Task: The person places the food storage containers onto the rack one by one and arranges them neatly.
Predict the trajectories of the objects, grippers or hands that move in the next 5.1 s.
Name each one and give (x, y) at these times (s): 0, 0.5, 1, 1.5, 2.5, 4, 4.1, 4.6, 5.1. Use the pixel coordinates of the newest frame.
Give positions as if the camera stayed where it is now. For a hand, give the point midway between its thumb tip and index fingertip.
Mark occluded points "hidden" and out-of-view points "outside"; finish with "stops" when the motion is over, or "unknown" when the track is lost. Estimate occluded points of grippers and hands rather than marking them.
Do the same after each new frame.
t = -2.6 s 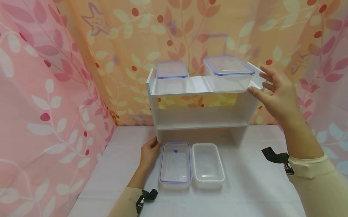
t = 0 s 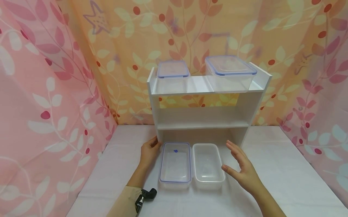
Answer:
right hand: (225, 158) (222, 163) (220, 167) (218, 171) (213, 175) (214, 173) (214, 172) (217, 171) (220, 171)

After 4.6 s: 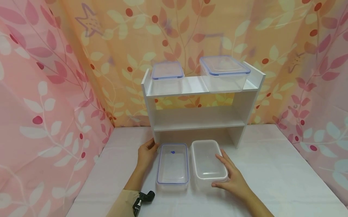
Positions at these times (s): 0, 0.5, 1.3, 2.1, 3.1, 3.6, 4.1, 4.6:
clear container with white lid: (209, 162) (210, 161) (210, 157) (215, 145) (226, 124) (227, 117) (226, 113) (225, 111)
right hand: (214, 171) (217, 171) (219, 166) (225, 153) (236, 129) (236, 119) (234, 113) (232, 110)

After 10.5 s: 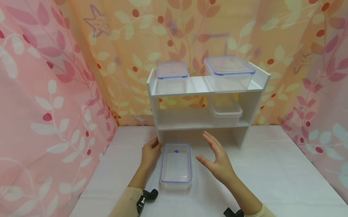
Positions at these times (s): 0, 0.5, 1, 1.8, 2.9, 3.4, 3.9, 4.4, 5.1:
right hand: (199, 147) (190, 155) (185, 163) (182, 173) (181, 173) (182, 173) (182, 172) (180, 172) (183, 169)

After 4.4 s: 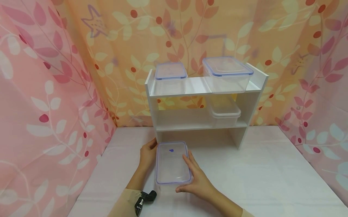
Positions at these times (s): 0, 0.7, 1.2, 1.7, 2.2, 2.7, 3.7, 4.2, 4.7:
clear container with blue-rimmed lid and blue vent: (173, 165) (175, 161) (181, 155) (184, 144) (182, 131) (180, 122) (176, 113) stops
right hand: (179, 173) (182, 170) (188, 164) (191, 154) (189, 138) (186, 128) (182, 116) stops

